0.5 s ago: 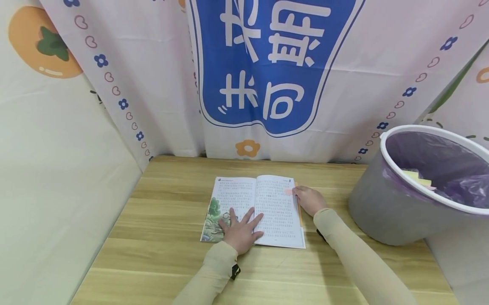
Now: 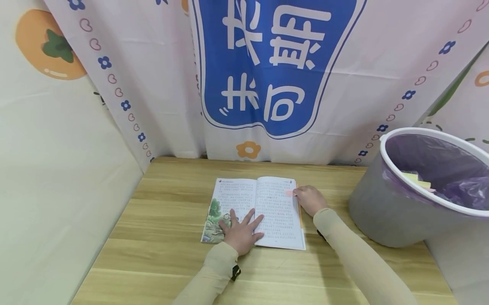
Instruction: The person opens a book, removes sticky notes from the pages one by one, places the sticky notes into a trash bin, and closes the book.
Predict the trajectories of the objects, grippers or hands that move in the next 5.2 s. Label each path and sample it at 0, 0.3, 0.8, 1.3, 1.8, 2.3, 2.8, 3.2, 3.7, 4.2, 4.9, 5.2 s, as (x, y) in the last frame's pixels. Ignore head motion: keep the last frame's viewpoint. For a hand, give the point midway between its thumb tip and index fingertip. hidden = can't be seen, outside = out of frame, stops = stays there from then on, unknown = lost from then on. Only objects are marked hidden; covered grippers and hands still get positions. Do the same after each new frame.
paperback book with orange and white cover: (255, 213) (255, 213) (255, 213) (255, 213) (255, 213) (255, 213) (255, 213) (255, 213) (255, 213) (257, 212) (266, 216) (267, 215)
pink sticky note strip: (291, 193) (294, 190) (292, 187) (315, 162) (414, 143) (428, 164) hidden hidden hidden hidden hidden hidden
right hand: (289, 193) (290, 189) (289, 185) (317, 165) (419, 149) (436, 166) (438, 161) (373, 193) (303, 217) (295, 219) (305, 221) (304, 218)

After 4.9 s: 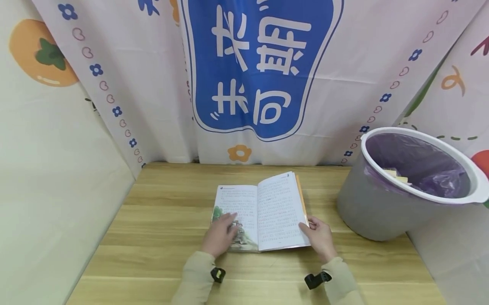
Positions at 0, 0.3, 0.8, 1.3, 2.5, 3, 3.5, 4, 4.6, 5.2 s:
paperback book with orange and white cover: (258, 216) (259, 215) (255, 215) (242, 214) (240, 218) (240, 218) (241, 219) (243, 221) (257, 209) (310, 193)
left hand: (232, 219) (205, 217) (209, 222) (209, 221) (215, 227) (214, 226) (213, 226) (214, 226) (223, 220) (211, 211)
right hand: (295, 219) (293, 216) (274, 212) (244, 221) (233, 245) (262, 219) (261, 219) (251, 221) (266, 201) (310, 184)

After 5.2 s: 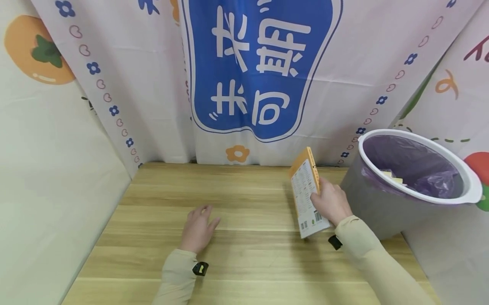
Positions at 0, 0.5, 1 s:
paperback book with orange and white cover: (308, 193) (300, 207) (279, 204)
right hand: (308, 185) (292, 200) (261, 204)

